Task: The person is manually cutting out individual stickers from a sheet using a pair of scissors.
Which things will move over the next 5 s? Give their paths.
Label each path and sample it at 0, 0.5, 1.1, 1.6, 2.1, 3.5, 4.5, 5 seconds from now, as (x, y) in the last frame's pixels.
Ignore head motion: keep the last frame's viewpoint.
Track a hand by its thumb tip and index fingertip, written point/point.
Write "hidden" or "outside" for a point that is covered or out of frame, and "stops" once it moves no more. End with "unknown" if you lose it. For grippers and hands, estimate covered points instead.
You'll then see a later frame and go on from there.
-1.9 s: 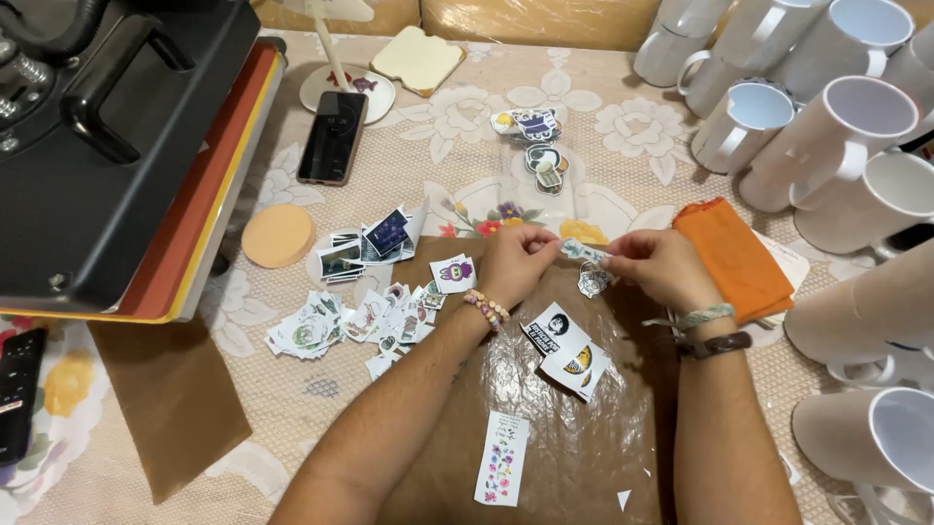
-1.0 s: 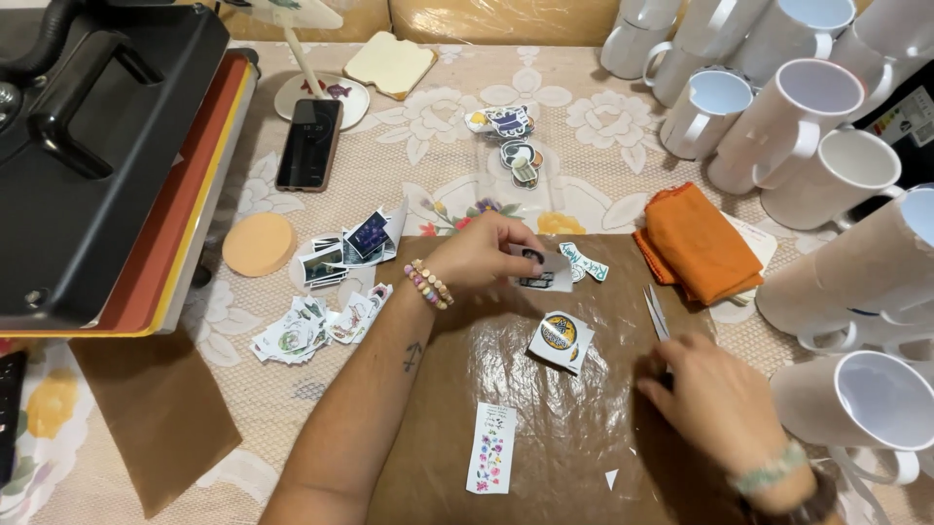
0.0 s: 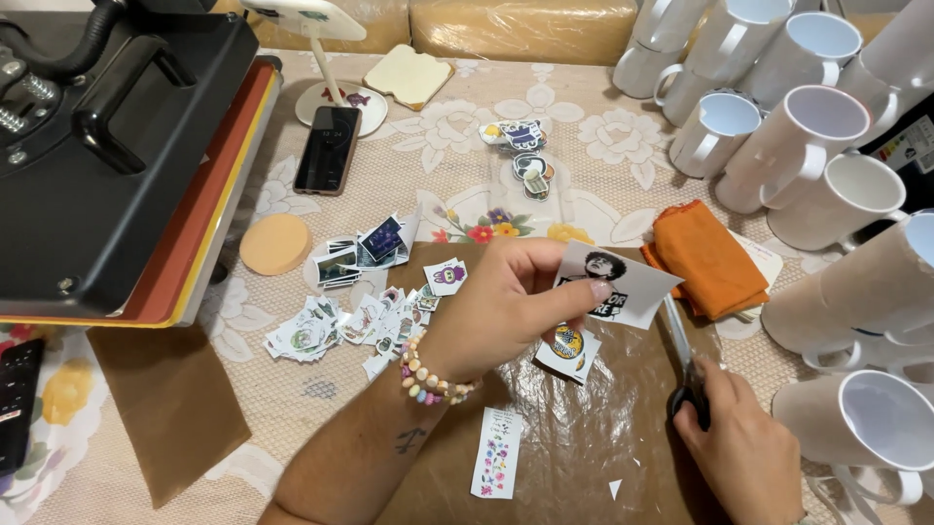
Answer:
black-and-white portrait sticker reading Justicia por el Padre: (613, 286) (613, 323) (617, 341) (634, 386) (640, 402) (672, 376) (656, 313) (653, 321)
large black-handled scissors: (684, 365) (784, 368) (735, 341) (687, 410) (696, 414) (849, 412) (647, 386) (661, 385)
left hand: (606, 290)/(612, 295) (608, 339)/(607, 325) (641, 326)/(639, 327) (665, 373)/(675, 358) (670, 390)/(671, 391) (670, 387)/(674, 376) (652, 324)/(628, 341) (653, 335)/(629, 351)
right hand: (688, 413)/(704, 364) (709, 406)/(741, 374) (655, 358)/(694, 358) (620, 431)/(633, 410) (635, 439)/(640, 410) (762, 378)/(809, 396) (583, 410)/(617, 419) (602, 412)/(628, 414)

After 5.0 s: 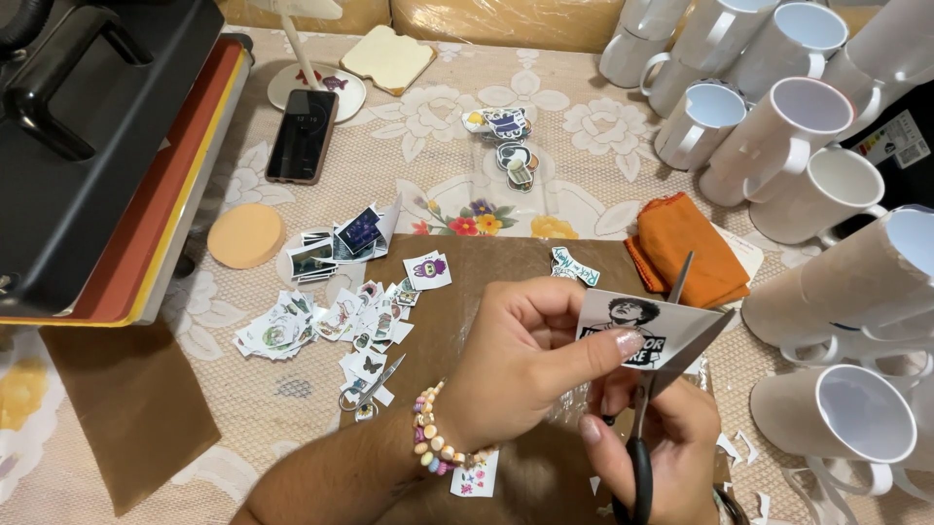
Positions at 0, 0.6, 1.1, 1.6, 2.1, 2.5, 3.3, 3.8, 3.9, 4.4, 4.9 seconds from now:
black-and-white portrait sticker reading Justicia por el Padre: (639, 330) (635, 335) (638, 343) (636, 335) (624, 336) (624, 342) (616, 344) (616, 342) (634, 335) (646, 325) (645, 332)
large black-handled scissors: (645, 389) (645, 388) (653, 393) (653, 396) (644, 391) (646, 394) (642, 398) (641, 397) (654, 392) (657, 387) (664, 389)
left hand: (638, 343)/(614, 359) (635, 350)/(606, 359) (641, 359)/(607, 365) (636, 358)/(618, 362) (630, 331)/(623, 352) (632, 338)/(639, 348) (626, 342)/(615, 360) (625, 337)/(586, 367) (642, 350)/(636, 359) (638, 336)/(616, 390) (643, 343)/(630, 383)
right hand: (584, 419)/(611, 419) (585, 417)/(615, 429) (593, 417)/(618, 430) (593, 420)/(615, 427) (590, 409)/(611, 420) (591, 420)/(610, 422) (586, 430)/(616, 445) (587, 426)/(617, 441) (594, 419)/(622, 431) (599, 400)/(615, 417) (608, 405)/(624, 411)

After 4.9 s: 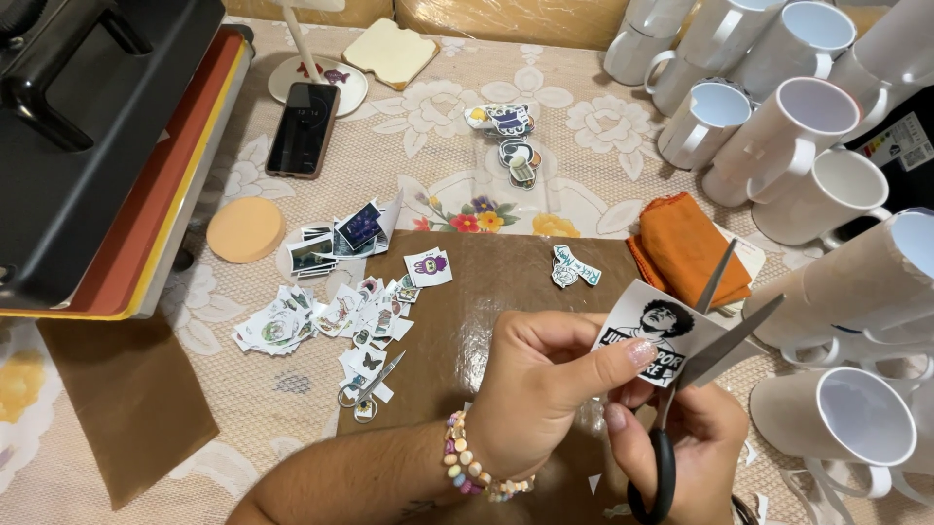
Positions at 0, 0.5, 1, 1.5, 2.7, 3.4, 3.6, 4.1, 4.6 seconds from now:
black-and-white portrait sticker reading Justicia por el Padre: (652, 335) (657, 331) (654, 343) (655, 363) (652, 359) (648, 354) (645, 352) (648, 356) (636, 322)
large black-handled scissors: (668, 392) (673, 395) (673, 402) (661, 412) (658, 403) (660, 403) (658, 401) (660, 399) (656, 385)
left hand: (650, 346)/(637, 387) (654, 350)/(646, 379) (637, 356)/(625, 357) (636, 371)/(598, 376) (636, 364)/(600, 378) (628, 367)/(626, 361) (629, 367)/(627, 361) (627, 372)/(626, 369) (615, 309)/(614, 303)
right hand: (612, 407)/(627, 413) (616, 416)/(634, 424) (625, 448)/(651, 455) (628, 469)/(658, 481) (619, 458)/(646, 455) (611, 448)/(643, 460) (613, 447)/(633, 452) (614, 441)/(624, 435) (617, 438)/(616, 406)

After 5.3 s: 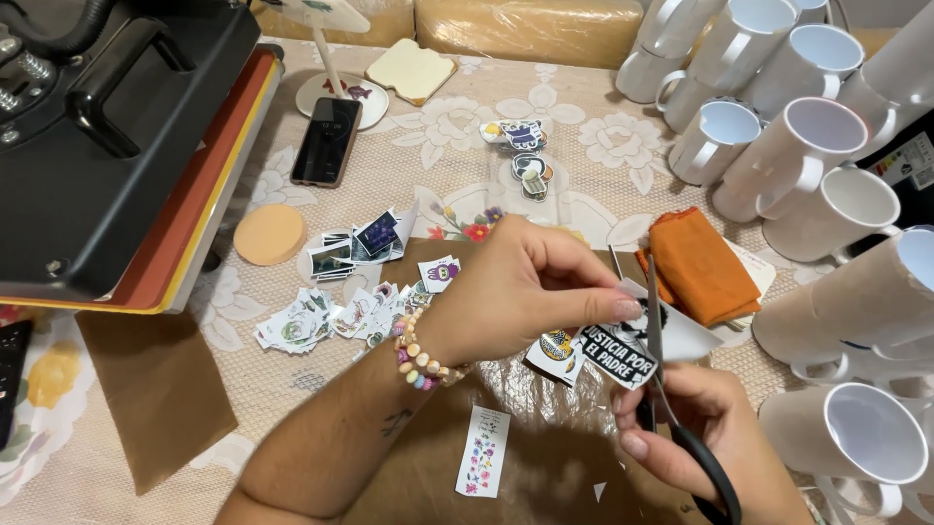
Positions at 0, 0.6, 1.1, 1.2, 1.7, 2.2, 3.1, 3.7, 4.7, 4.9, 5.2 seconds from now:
black-and-white portrait sticker reading Justicia por el Padre: (635, 338) (638, 344) (648, 347) (653, 345) (675, 349) (681, 350) (675, 344) (684, 344) (677, 353) stops
large black-handled scissors: (655, 388) (658, 386) (672, 391) (675, 389) (689, 378) (694, 379) stops
left hand: (634, 311)/(629, 304) (638, 319)/(636, 307) (639, 326)/(634, 318) (636, 328)/(630, 323) (645, 341)/(639, 335) (649, 341)/(646, 335) (647, 319)/(646, 307) (665, 344)/(670, 317) (672, 322)/(679, 315) stops
right hand: (618, 434)/(620, 418) (626, 428)/(623, 422) (636, 426)/(633, 421) (638, 424)/(638, 424) (641, 418)/(645, 417) (642, 416)/(646, 413) (639, 418)/(649, 425) (643, 416)/(645, 410) (632, 416)/(639, 412) (632, 418)/(641, 411) (639, 418)/(647, 414)

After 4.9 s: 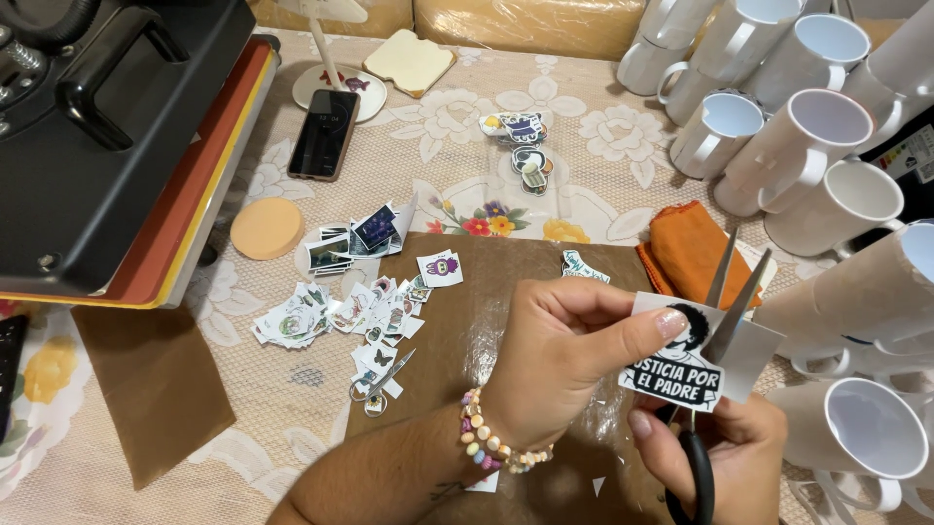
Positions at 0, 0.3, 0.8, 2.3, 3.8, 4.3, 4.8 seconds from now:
black-and-white portrait sticker reading Justicia por el Padre: (682, 354) (682, 353) (671, 349) (655, 363) (653, 364) (644, 369) (635, 373)
large black-handled scissors: (696, 379) (699, 380) (700, 382) (692, 389) (694, 387) (697, 396) (700, 408)
left hand: (678, 323)/(683, 319) (676, 321)/(681, 313) (673, 321)/(668, 319) (666, 335)/(656, 339) (667, 336)/(657, 344) (664, 342)/(659, 336) (661, 351)/(644, 349)
right hand: (633, 416)/(642, 409) (639, 416)/(648, 412) (642, 420)/(654, 421) (643, 424)/(642, 404) (642, 420)/(641, 389) (649, 435)/(663, 429) (658, 451)/(685, 460)

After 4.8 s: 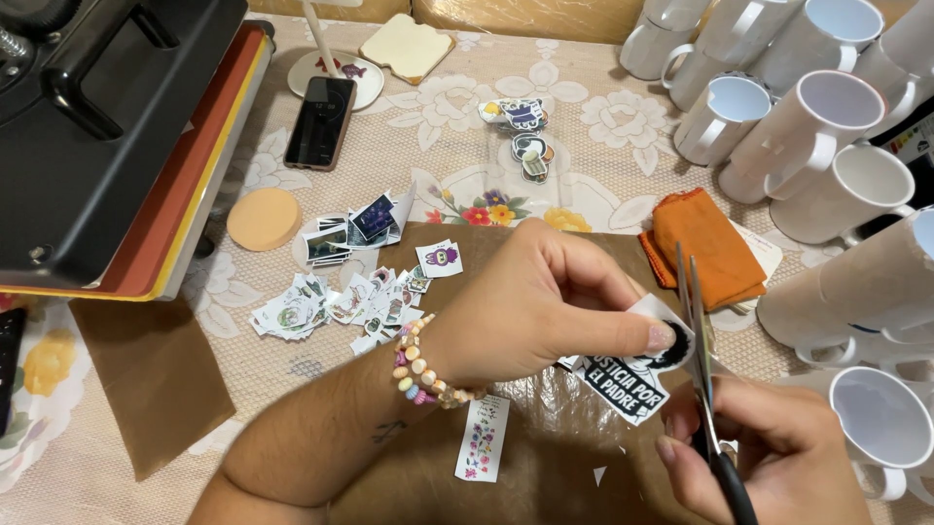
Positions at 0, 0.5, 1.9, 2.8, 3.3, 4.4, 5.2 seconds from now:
black-and-white portrait sticker reading Justicia por el Padre: (638, 362) (622, 369) (691, 317) (704, 326) (693, 326) (693, 326) (685, 308)
large black-handled scissors: (703, 397) (704, 403) (721, 390) (731, 390) (728, 396) (726, 391) (710, 378)
left hand: (664, 339)/(647, 337) (662, 356)/(654, 352) (715, 333)/(723, 305) (730, 343)/(701, 384) (707, 353)/(709, 341) (718, 377)/(685, 402) (705, 330)/(679, 374)
right hand: (661, 440)/(688, 449) (669, 455)/(699, 469) (649, 418)/(677, 430) (662, 411)/(692, 429) (657, 422)/(690, 436) (657, 420)/(691, 438) (647, 402)/(673, 413)

